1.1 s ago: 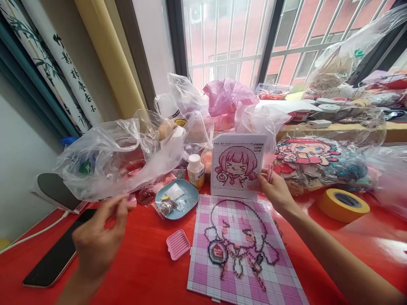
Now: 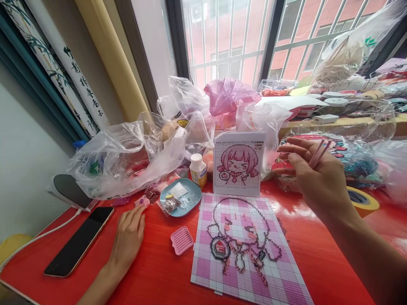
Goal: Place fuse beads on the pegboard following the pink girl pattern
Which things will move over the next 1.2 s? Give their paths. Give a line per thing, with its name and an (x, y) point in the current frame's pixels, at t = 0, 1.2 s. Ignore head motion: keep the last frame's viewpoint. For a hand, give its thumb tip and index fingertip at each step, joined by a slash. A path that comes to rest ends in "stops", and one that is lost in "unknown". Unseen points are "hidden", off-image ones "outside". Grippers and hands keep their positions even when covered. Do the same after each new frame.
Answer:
pink tweezers: (319, 154) (265, 217)
left hand: (144, 219)/(146, 208) (216, 257)/(236, 240)
right hand: (285, 152)/(284, 140) (239, 222)/(246, 247)

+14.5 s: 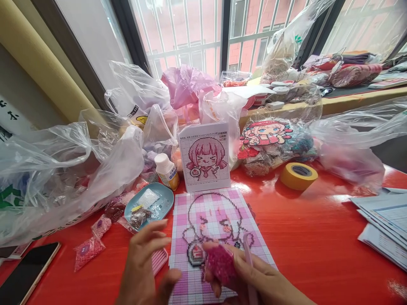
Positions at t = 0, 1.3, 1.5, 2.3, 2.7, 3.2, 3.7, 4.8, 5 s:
pink tweezers: (250, 267) (278, 249) (329, 175) (310, 171) (303, 148) (311, 167) (344, 191) hidden hidden
pink ridged bead tray: (159, 259) (158, 240) (191, 242) (242, 258) (246, 262) (245, 264) (242, 262) (239, 254) (239, 255)
small bag of magenta beads: (220, 262) (248, 218) (290, 146) (277, 150) (254, 178) (251, 206) (257, 211) (263, 222) (264, 222)
left hand: (174, 267)/(171, 243) (165, 249)/(160, 211) (194, 298)/(200, 205) outside/(236, 222) outside/(229, 208) outside/(236, 215) outside/(238, 212) (258, 300)/(236, 214) (261, 304)/(237, 214)
right hand: (231, 252)/(204, 249) (261, 199)/(230, 203) (307, 129)/(271, 138) (296, 117)/(254, 152) (259, 156)/(241, 182) (247, 190)/(229, 201) (252, 230)/(236, 216) (257, 247)/(237, 216) (263, 246)/(242, 213)

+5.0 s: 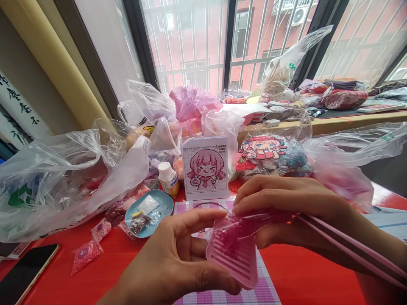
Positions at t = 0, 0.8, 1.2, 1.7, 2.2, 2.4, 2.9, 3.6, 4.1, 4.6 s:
pink tweezers: (348, 250) (353, 253) (357, 247) (358, 238) (348, 200) (298, 174) (263, 202) (246, 216) (258, 209) (251, 278)
pink ridged bead tray: (232, 252) (231, 250) (231, 249) (230, 249) (227, 242) (226, 242) (197, 232) (145, 273) (145, 265) (145, 265)
small bag of magenta beads: (253, 225) (254, 228) (254, 226) (254, 223) (251, 206) (244, 197) (251, 179) (236, 192) (225, 228) (213, 290)
left hand: (248, 291)/(233, 220) (247, 287)/(230, 216) (244, 284)/(228, 214) (243, 282)/(230, 218) (243, 277)/(234, 215) (240, 272)/(228, 211) (203, 259)/(197, 207) (140, 280)/(144, 258) (139, 273)/(140, 246) (206, 275)/(206, 252)
right hand: (252, 244)/(236, 217) (254, 249)/(238, 223) (260, 246)/(245, 220) (263, 243)/(247, 218) (262, 216)/(245, 202) (249, 188)/(235, 191) (258, 153)/(237, 167) (238, 165)/(222, 174) (229, 200)/(216, 219) (220, 262)/(214, 282)

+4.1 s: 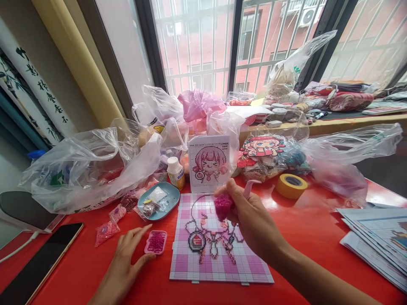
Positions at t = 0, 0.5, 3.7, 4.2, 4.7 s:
pink tweezers: (249, 188) (241, 239) (250, 235) (240, 222) (265, 223)
small bag of magenta beads: (223, 205) (211, 250) (171, 193) stops
left hand: (151, 245)/(151, 226) (207, 237)/(207, 224) unknown
right hand: (226, 181)/(216, 198) (217, 226)/(213, 244) (228, 230)/(221, 232) (223, 218)/(217, 219) (239, 217)/(235, 219)

